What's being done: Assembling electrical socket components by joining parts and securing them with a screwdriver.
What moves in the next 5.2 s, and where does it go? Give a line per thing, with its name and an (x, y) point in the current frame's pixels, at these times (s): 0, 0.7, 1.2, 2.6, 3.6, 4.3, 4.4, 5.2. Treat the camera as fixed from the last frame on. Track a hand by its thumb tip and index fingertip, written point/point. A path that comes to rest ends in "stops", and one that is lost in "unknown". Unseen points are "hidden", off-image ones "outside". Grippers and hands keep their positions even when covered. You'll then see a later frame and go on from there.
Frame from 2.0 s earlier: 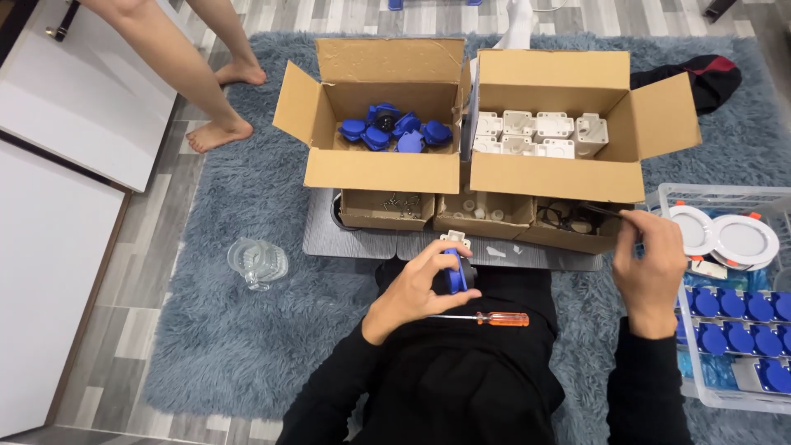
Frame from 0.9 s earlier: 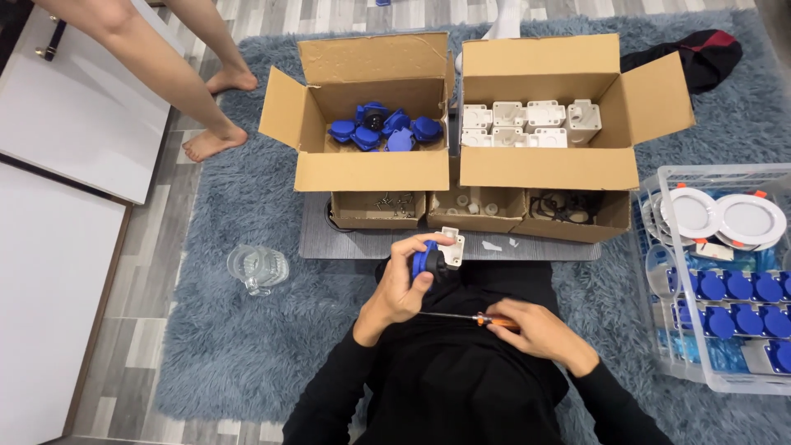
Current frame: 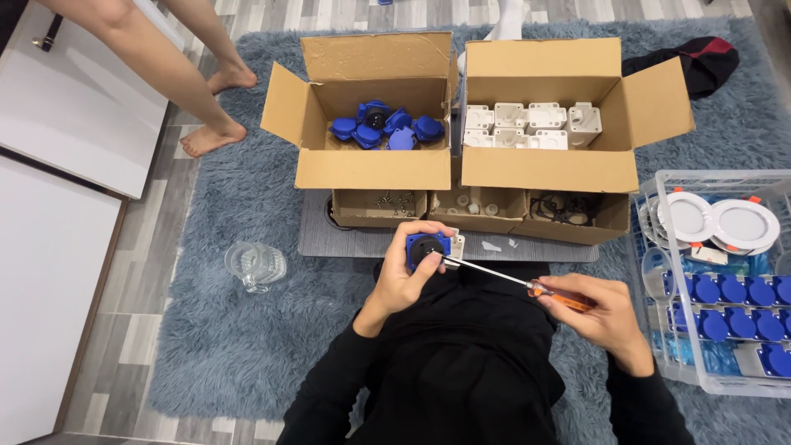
orange-handled screwdriver: (529, 286) (530, 287) (527, 287) (522, 292) (511, 296) (505, 295) (505, 296) (500, 301)
left hand: (440, 252)/(437, 233) (447, 254)/(437, 240) (446, 255)/(443, 248) (456, 285)/(442, 257) (451, 278)/(435, 252) (446, 253)/(428, 239) (447, 255)/(428, 239) (440, 246)/(427, 245)
right hand: (543, 299)/(542, 283) (545, 299)/(546, 288) (545, 303)/(552, 285) (541, 311)/(546, 290) (526, 316)/(529, 292) (520, 309)/(528, 297) (520, 311)/(528, 300) (513, 318)/(516, 301)

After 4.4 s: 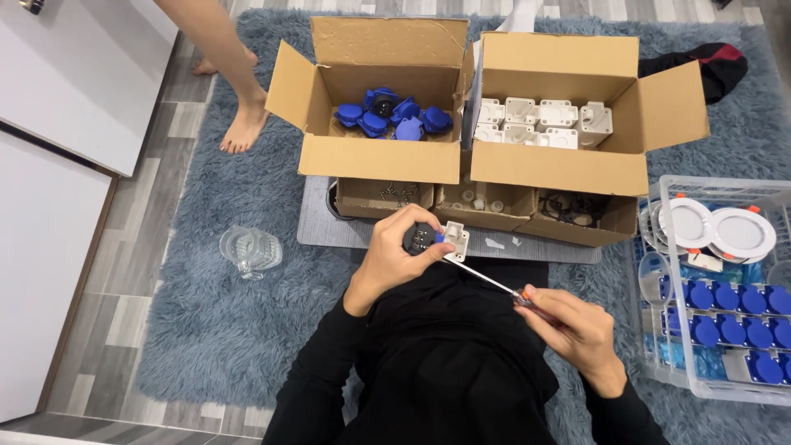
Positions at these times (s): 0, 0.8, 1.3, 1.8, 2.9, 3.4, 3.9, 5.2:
blue socket with black core: (421, 237) (420, 241) (415, 240) (414, 239) (421, 242) (456, 268) (465, 275) (472, 281)
orange-handled screwdriver: (514, 293) (507, 297) (503, 292) (496, 289) (473, 310) stops
left hand: (455, 249)/(437, 232) (449, 240)/(436, 237) (443, 236)/(432, 241) (442, 233)/(428, 242) (437, 248)/(440, 226) (445, 253)/(472, 245) (442, 252)/(473, 255) (459, 259)/(477, 261)
right hand: (524, 308)/(533, 297) (515, 315)/(519, 298) (513, 303)/(518, 292) (499, 302)/(507, 290) (478, 293)/(481, 289) (446, 279)/(460, 248) (471, 295)/(468, 260) (456, 301)/(485, 260)

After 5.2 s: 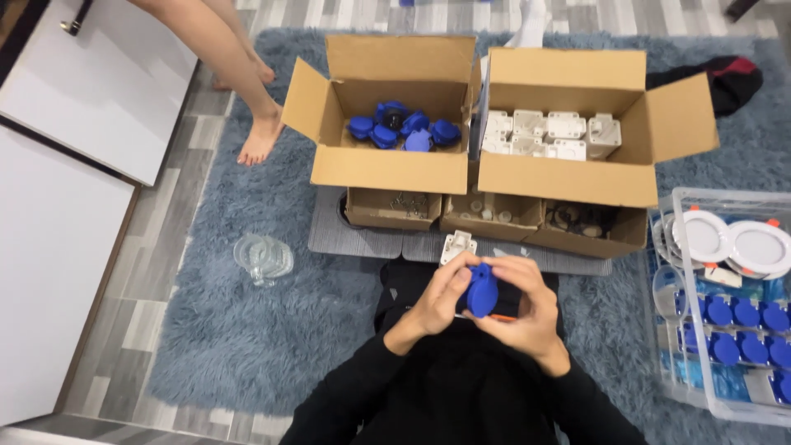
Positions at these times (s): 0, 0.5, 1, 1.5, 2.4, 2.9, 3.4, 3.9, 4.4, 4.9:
blue socket with black core: (481, 289) (477, 273) (477, 281) (480, 278) (479, 273) stops
left hand: (468, 267)/(486, 270) (479, 279)/(488, 253) (490, 299)/(487, 259) (485, 297)/(483, 260) (485, 292)/(482, 252) (489, 286)/(489, 252) (487, 292)/(483, 254) (480, 282)/(478, 243) (484, 287)/(484, 254) (476, 277)/(477, 247)
right hand: (465, 309)/(493, 268) (467, 298)/(497, 257) (494, 286)/(498, 257) (495, 295)/(499, 258) (490, 304)/(494, 272) (505, 276)/(500, 254) (499, 291)/(504, 250) (495, 285)/(499, 262) (502, 282)/(500, 250) (495, 278)/(495, 264)

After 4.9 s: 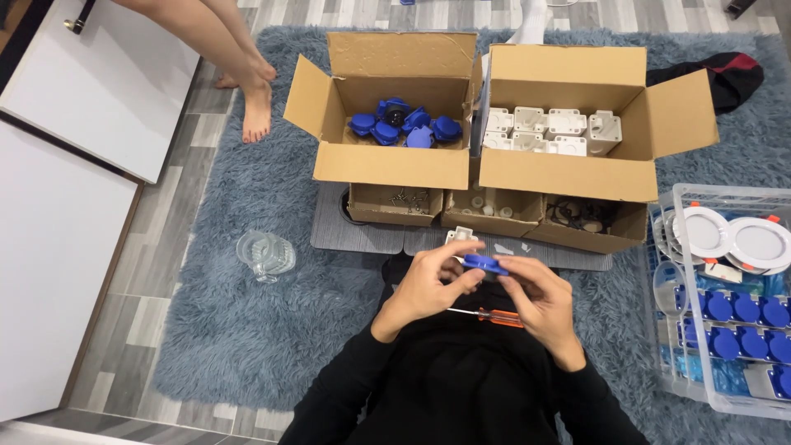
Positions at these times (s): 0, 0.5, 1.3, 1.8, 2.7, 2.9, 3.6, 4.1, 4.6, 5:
blue socket with black core: (482, 266) (484, 270) (483, 271) (489, 278) (487, 276) (480, 270) (484, 272) (486, 270) (460, 235) (396, 131)
left hand: (479, 275)/(480, 244) (487, 289)/(488, 251) (491, 291)/(492, 249) (493, 298)/(501, 285) (488, 286)/(497, 266) (494, 296)/(491, 249) (490, 285)/(491, 253) (493, 298)/(489, 244) (461, 251)/(467, 230) (411, 138)/(402, 115)
right hand: (498, 276)/(498, 261) (504, 275)/(502, 253) (504, 278)/(504, 257) (519, 282)/(511, 253) (506, 277)/(503, 263) (500, 286)/(500, 270) (499, 282)/(501, 266) (503, 279)/(505, 257) (500, 285)/(504, 263) (468, 311)/(465, 296)

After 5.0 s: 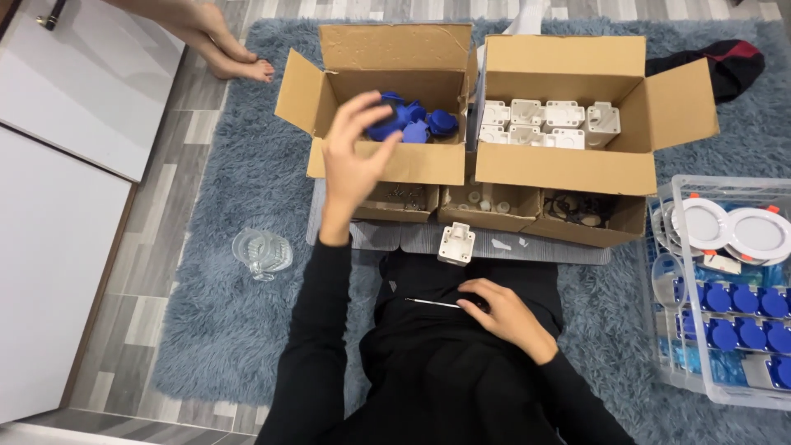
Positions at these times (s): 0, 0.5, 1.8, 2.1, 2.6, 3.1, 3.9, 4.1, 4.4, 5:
blue socket with black core: (386, 125) (353, 139) stops
small translucent sticker: (501, 244) (501, 244) (506, 258) (513, 256) (520, 246) (523, 243) (521, 242) (522, 241) (522, 245) (486, 243)
left hand: (401, 131)/(392, 108) (428, 211)/(423, 200) (472, 266)/(450, 227) (473, 272)/(444, 234) (471, 267)/(465, 235) (474, 268)/(470, 238) (476, 270)/(471, 239) (476, 271)/(471, 240) (477, 272)/(470, 241) (476, 273)/(458, 234)
right hand: (463, 305)/(460, 290) (473, 293)/(471, 287) (511, 260)/(514, 260) (517, 254)/(519, 254) (524, 252)/(524, 252) (534, 250)/(527, 244) (528, 248)/(524, 243) (528, 248)/(524, 242) (525, 252)/(523, 245) (495, 248)/(492, 243)

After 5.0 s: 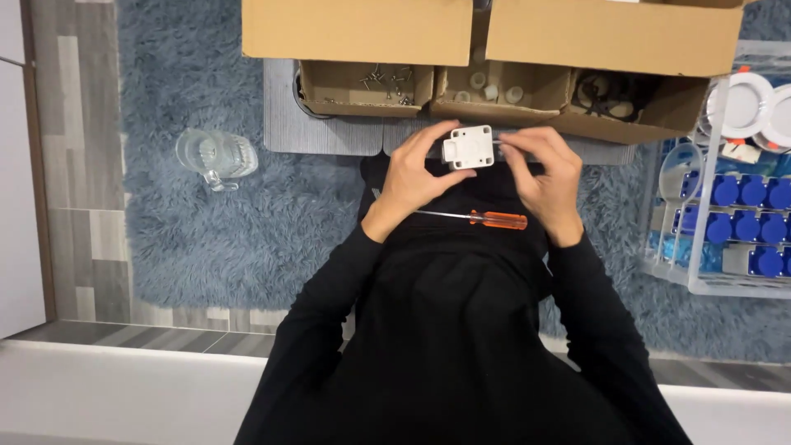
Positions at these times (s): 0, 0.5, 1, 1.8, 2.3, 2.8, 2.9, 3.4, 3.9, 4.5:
right hand: (503, 144)/(501, 138) (475, 134)/(470, 129) stops

